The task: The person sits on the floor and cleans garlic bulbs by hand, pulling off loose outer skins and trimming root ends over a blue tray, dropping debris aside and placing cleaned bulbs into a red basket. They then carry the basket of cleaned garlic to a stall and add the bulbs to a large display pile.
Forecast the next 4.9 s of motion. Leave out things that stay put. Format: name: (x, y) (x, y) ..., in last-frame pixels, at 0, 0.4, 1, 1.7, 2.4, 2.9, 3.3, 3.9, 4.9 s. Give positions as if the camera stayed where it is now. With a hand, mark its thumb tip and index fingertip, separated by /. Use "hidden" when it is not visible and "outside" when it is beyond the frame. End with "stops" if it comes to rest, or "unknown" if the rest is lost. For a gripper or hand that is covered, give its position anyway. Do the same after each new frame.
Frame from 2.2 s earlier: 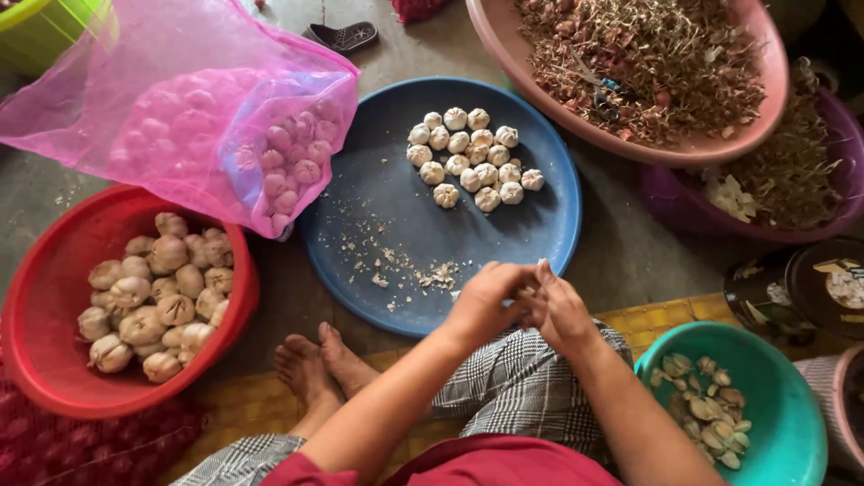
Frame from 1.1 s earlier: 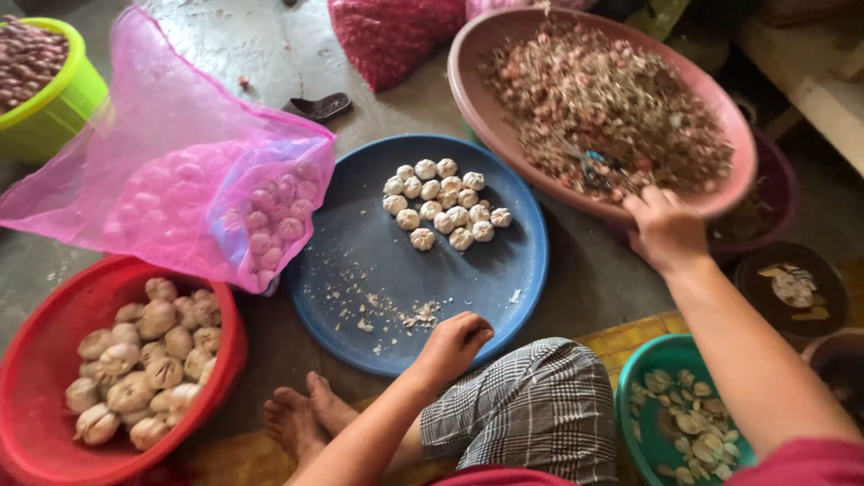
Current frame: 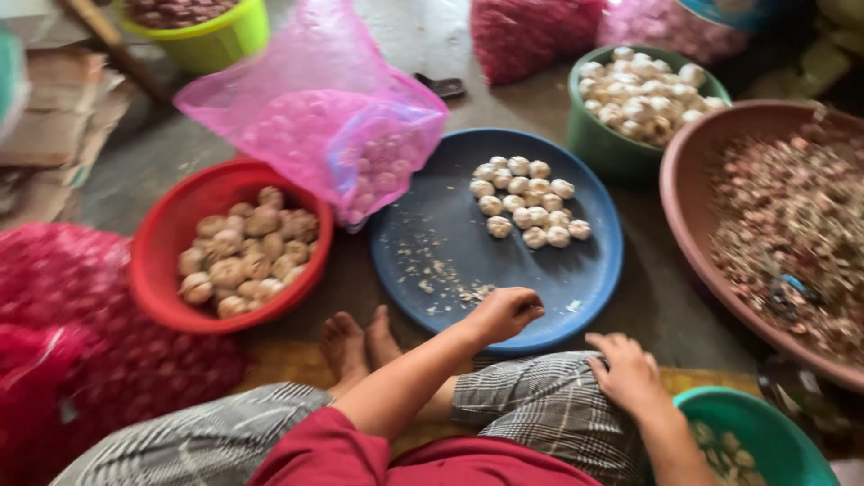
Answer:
red basin of garlic: (232, 247) (232, 247) (232, 247) (196, 204) (190, 213) stops
open pink mesh sack of garlic: (324, 128) (324, 128) (324, 128) (324, 128) (269, 127) (307, 132) stops
left hand: (543, 313)/(540, 309) (505, 288)/(502, 283) (348, 261)/(329, 227) (307, 197)/(276, 158) (207, 164)/(209, 176) (397, 225)/(398, 206) (470, 304)/(481, 287) (477, 279)/(482, 274) (499, 291)/(502, 286)
right hand: (588, 359)/(589, 336) (537, 336)/(537, 304) (449, 344)/(445, 310) (449, 343)/(447, 315) (452, 331)/(451, 309) (477, 286)/(472, 285) (501, 270)/(493, 291) (520, 275)/(495, 292) (522, 280)/(494, 298)

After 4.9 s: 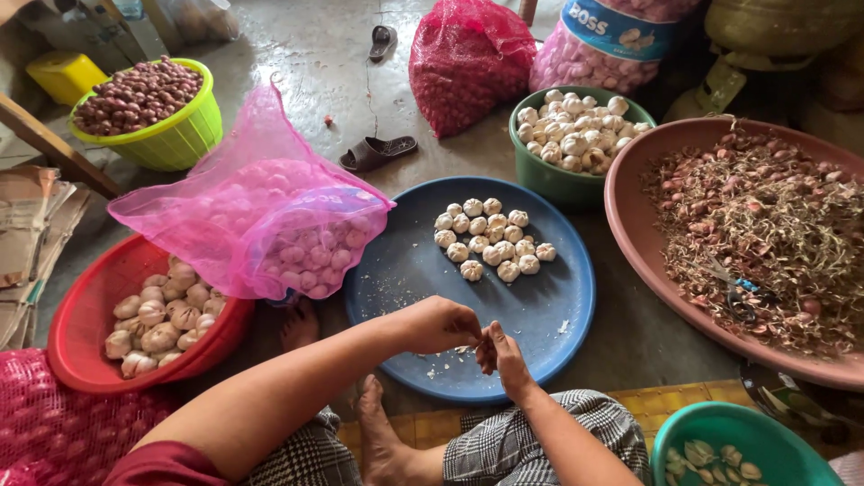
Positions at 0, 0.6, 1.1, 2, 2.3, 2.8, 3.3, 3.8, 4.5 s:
left hand: (473, 342)/(476, 335) (465, 341)/(471, 334) (462, 331)/(468, 325) (462, 338)/(473, 318) (454, 339)/(467, 321) (452, 335)/(461, 318) (452, 335)/(464, 316) (482, 349)/(493, 333) (470, 336)/(484, 326)
right hand: (499, 323)/(475, 345) (499, 325)/(477, 349) (501, 326)/(481, 349) (504, 331)/(478, 338) (500, 330)/(474, 332) (498, 326)/(471, 328) (510, 339)/(485, 329) (532, 335)/(501, 324) (533, 362)/(525, 364)

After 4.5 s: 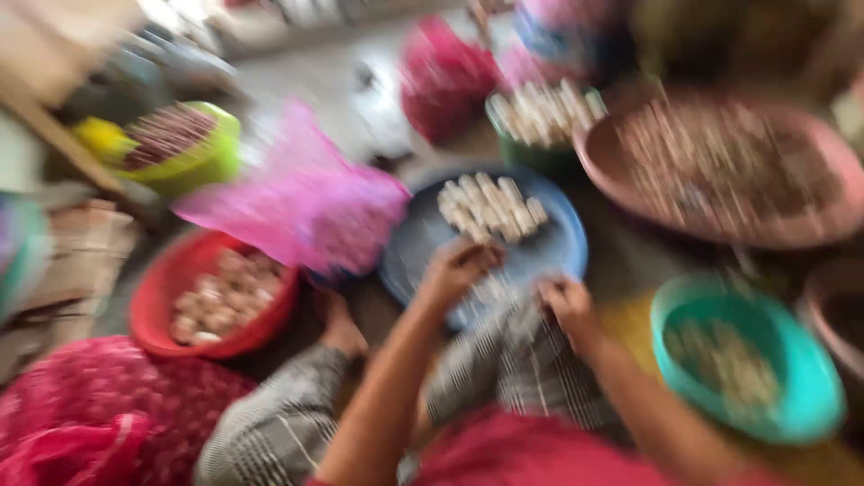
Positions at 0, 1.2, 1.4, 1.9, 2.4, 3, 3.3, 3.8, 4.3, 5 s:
round blue tray with garlic: (483, 246) (483, 246) (483, 246) (553, 291) stops
left hand: (493, 255)/(502, 248) (449, 263)/(459, 259) (423, 272)/(432, 266) (459, 247)/(468, 241) (504, 227)/(512, 224) (487, 200)/(493, 200) (486, 177)/(492, 180) (478, 168)/(485, 173) (445, 165)/(452, 172) (378, 71)/(390, 82)
right hand: (544, 286)/(538, 290) (608, 343)/(593, 356) (547, 285)/(561, 293) (656, 344)/(665, 351) (643, 394)/(655, 398) (585, 388)/(594, 390) (569, 385)/(577, 388) (540, 396)/(550, 398) (513, 416)/(517, 418) (486, 91)/(457, 112)

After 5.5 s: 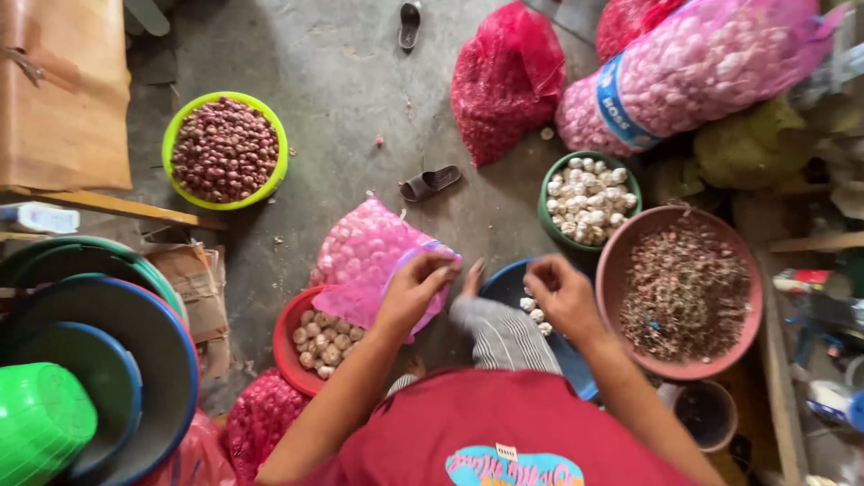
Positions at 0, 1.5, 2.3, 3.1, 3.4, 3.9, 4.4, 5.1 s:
left hand: (446, 273)/(453, 261) (439, 49)/(444, 45) (337, 8)/(342, 5) (386, 156)/(385, 149) (379, 151)/(377, 141) (344, 115)/(332, 106) outside outside
right hand: (532, 281)/(535, 275) (524, 55)/(511, 53) (401, 8)/(395, 11) (406, 80)/(405, 81) (414, 109)/(412, 111) (416, 50)/(415, 51) outside outside

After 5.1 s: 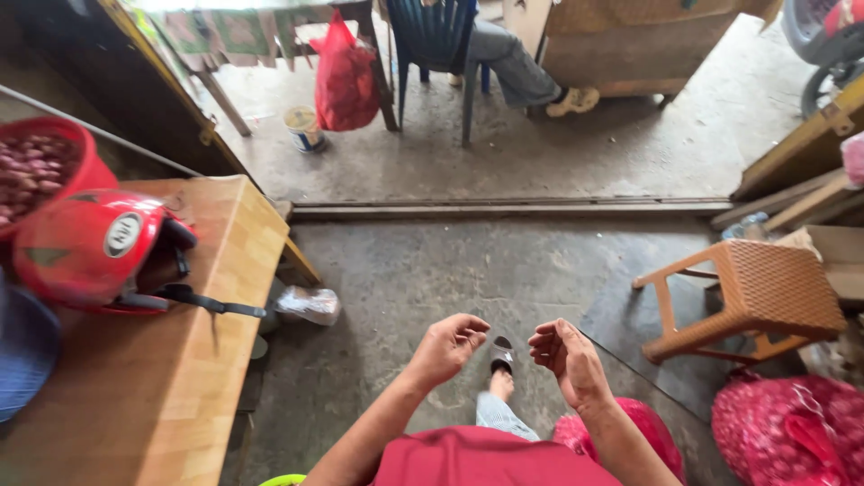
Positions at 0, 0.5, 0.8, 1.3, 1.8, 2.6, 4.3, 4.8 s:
left hand: (481, 335)/(485, 326) (503, 324)/(507, 317) (532, 348)/(539, 343) (677, 483)/(684, 482) outside outside outside outside
right hand: (563, 323)/(542, 331) (583, 345)/(560, 350) (596, 394)/(574, 394) outside outside outside outside outside

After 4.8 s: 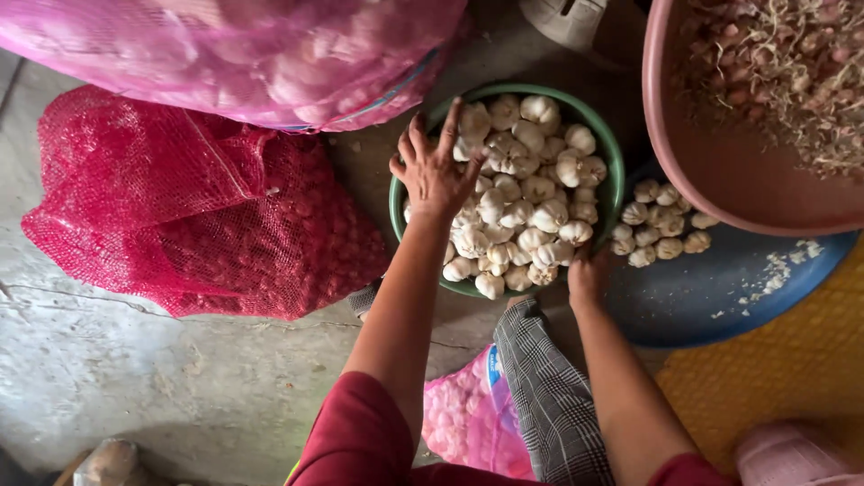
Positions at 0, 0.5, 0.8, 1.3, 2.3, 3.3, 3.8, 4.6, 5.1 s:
dark green bucket of garlic: (508, 192) (511, 194) (508, 246) hidden outside outside outside outside outside
left hand: (490, 157)/(462, 105) (508, 136)/(494, 82) (473, 193)/(446, 142) unknown
right hand: (590, 228)/(605, 222) (594, 240)/(575, 238) (631, 292)/(602, 282) outside unknown

